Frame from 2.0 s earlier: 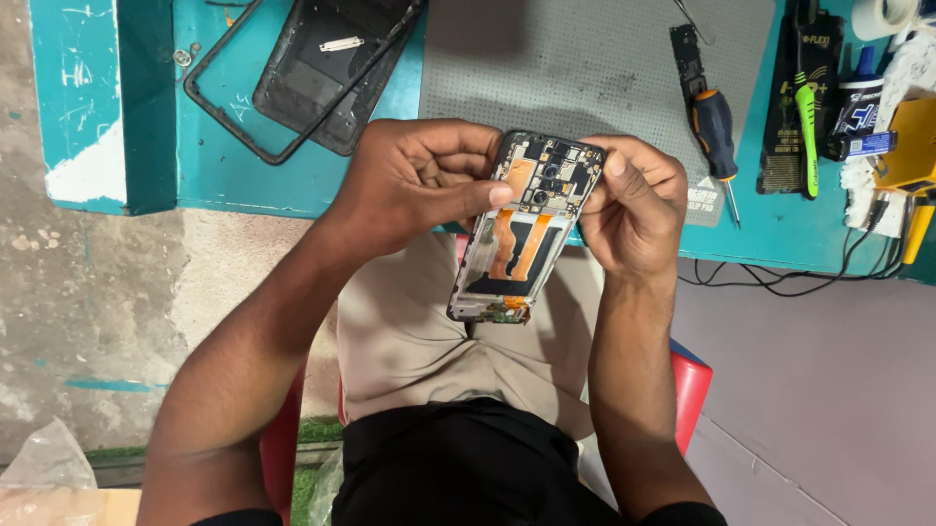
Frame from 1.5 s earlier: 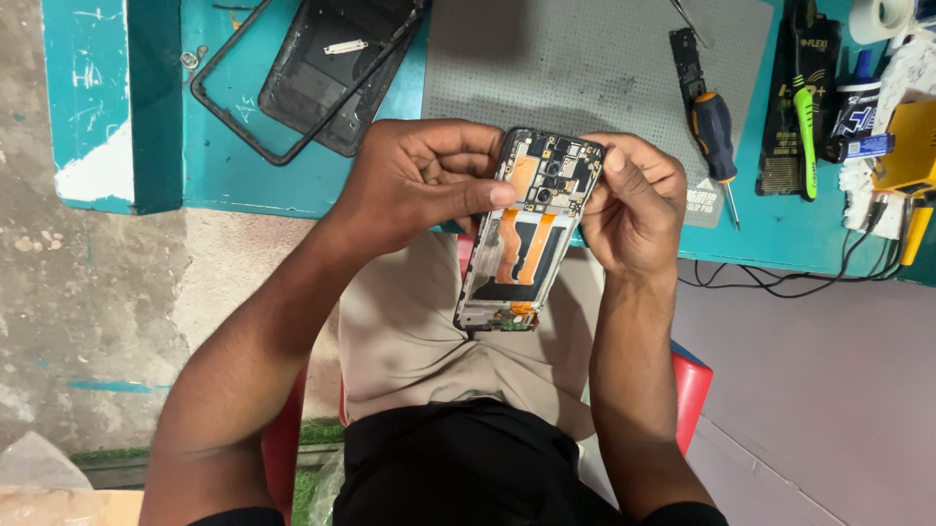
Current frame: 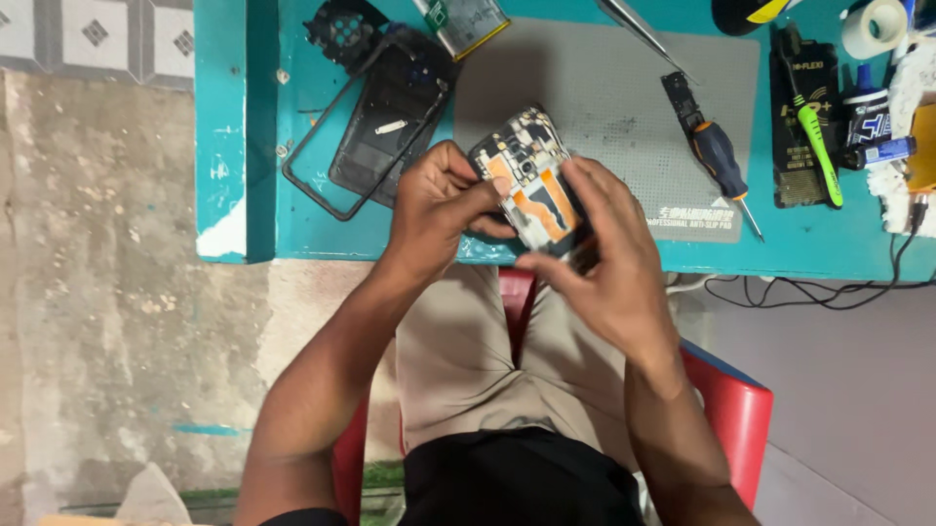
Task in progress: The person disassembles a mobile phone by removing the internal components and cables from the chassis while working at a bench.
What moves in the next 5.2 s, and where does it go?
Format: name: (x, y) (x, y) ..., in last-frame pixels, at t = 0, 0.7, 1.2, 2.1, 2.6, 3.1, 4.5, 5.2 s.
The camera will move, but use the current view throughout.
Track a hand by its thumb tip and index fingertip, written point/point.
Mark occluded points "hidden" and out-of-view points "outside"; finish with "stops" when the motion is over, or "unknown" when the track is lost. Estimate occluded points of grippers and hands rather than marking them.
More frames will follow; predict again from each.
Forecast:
opened phone chassis: (535, 187) (559, 171) (542, 164) (543, 201) (545, 195) (547, 194) (548, 210) (543, 201)
dark bottle with yellow and white label: (753, 12) (753, 12) (753, 12) (753, 12) (753, 12) (753, 12) outside (674, 170)
blue and orange screwdriver: (722, 167) (722, 167) (722, 167) (722, 167) (722, 167) (722, 167) (722, 167) (711, 129)
left hand: (501, 181)/(480, 175) (503, 192)/(492, 135) (539, 202)/(532, 159) (577, 144)/(578, 125) (574, 140)/(588, 124) (564, 145)/(581, 125) (564, 159)/(584, 143) (564, 151)/(579, 137)
right hand: (526, 267)/(572, 168) (566, 230)/(626, 102) (582, 222)/(647, 92) (580, 223)/(601, 144) (583, 221)/(604, 145) (582, 220)/(605, 145) (721, 3)/outside (656, 193)/(688, 128)

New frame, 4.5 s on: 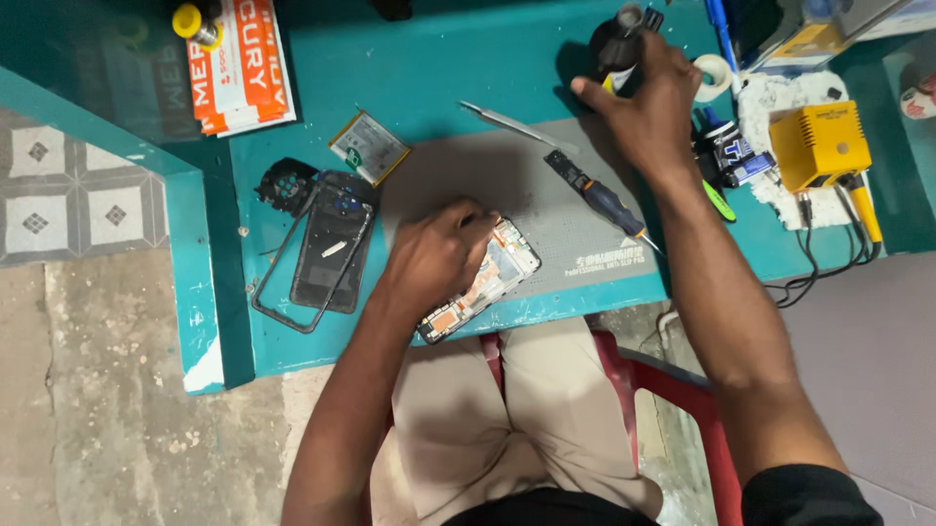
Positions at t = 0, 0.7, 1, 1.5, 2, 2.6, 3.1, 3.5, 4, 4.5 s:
dark bottle with yellow and white label: (622, 56) (572, 224) stops
blue and orange screwdriver: (617, 212) (600, 182) (623, 174) (644, 174) stops
right hand: (578, 87)/(618, 44) (572, 244)/(568, 191) (588, 243)/(566, 200) (577, 234)/(555, 204) (584, 223)/(557, 204) (587, 226)/(557, 205) (589, 225)/(558, 204) (587, 225)/(558, 206) stops

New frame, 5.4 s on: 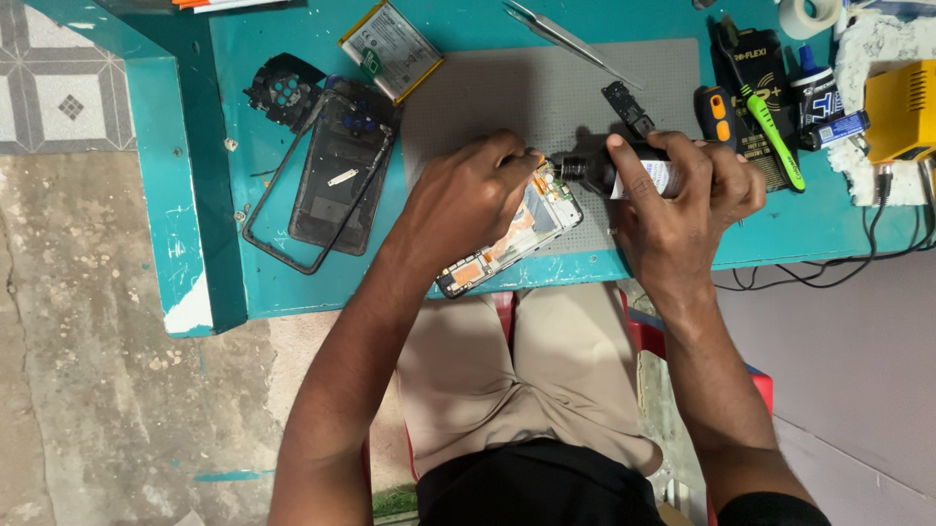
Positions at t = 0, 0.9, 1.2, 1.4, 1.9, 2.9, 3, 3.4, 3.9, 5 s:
dark bottle with yellow and white label: (627, 169) (628, 169) (628, 167) (627, 168) (668, 172) (691, 3) stops
green and black toothbrush: (760, 115) (760, 115) (760, 115) (760, 115) (760, 115) (752, 93) (750, 87) (852, 84) (659, 149) (651, 128)
right hand: (632, 180)/(614, 152) (641, 177)/(614, 150) (642, 181)/(614, 149) (641, 179)/(614, 149) (634, 176)/(698, 124) (754, 57)/(768, 45) (742, 74)/(750, 56) (847, 107)/(829, 84) (573, 165)/(570, 147) (575, 148)/(578, 132)

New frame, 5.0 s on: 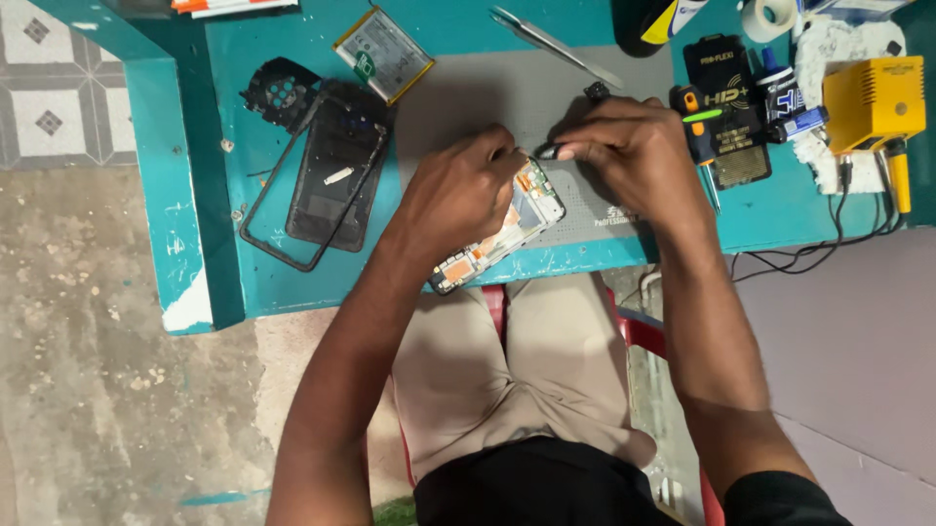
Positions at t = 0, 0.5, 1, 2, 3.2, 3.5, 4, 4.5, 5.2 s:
green and black toothbrush: (629, 133) (615, 140) (615, 137) (612, 137) (610, 136) (619, 127) (613, 136) (621, 135) (613, 135)
right hand: (562, 153)/(564, 138) (548, 163)/(548, 146) (551, 160)/(547, 144) (551, 159)/(544, 151) (542, 167)/(537, 150) (546, 158)/(542, 140) (543, 153)/(540, 138) (550, 155)/(550, 138) (549, 159)/(546, 141)

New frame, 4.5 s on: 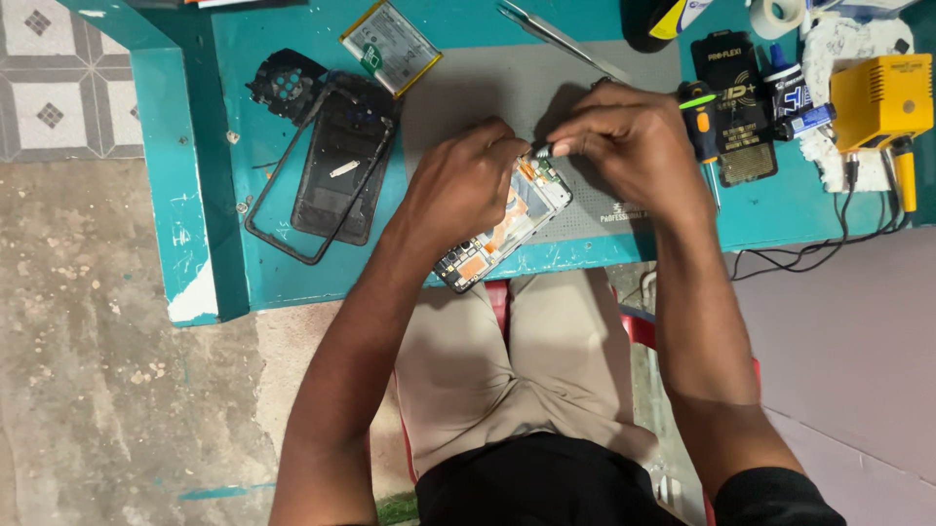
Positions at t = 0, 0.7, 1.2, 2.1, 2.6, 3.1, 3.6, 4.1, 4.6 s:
left hand: (503, 162)/(521, 147) (513, 162)/(527, 139) (516, 168)/(531, 140) (513, 174)/(525, 159) (516, 174)/(525, 160) (518, 174)/(525, 161) (517, 175)/(524, 164) (514, 174)/(523, 163) (507, 169)/(517, 165)
right hand: (555, 144)/(555, 126) (554, 148)/(551, 129) (562, 155)/(559, 135) (564, 156)/(564, 132) (557, 153)/(561, 133) (568, 148)/(575, 130) (552, 156)/(556, 141) stops

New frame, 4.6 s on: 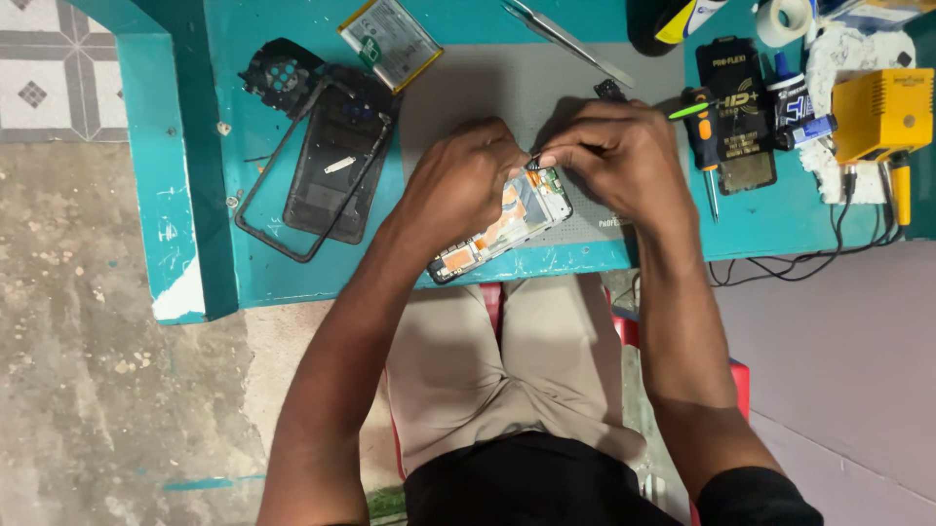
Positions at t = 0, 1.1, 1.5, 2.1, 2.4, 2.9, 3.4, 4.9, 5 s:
green and black toothbrush: (619, 134) (618, 141) (660, 124) (618, 140) (621, 132) (636, 136) (637, 127) (646, 176) (647, 174)
right hand: (547, 155)/(556, 143) (548, 162)/(555, 150) (574, 142)/(579, 133) (549, 160)/(557, 147) (549, 158)/(555, 144) (565, 146)/(571, 134) (560, 142)/(568, 130) (586, 159)/(599, 138) (588, 156)/(607, 130)

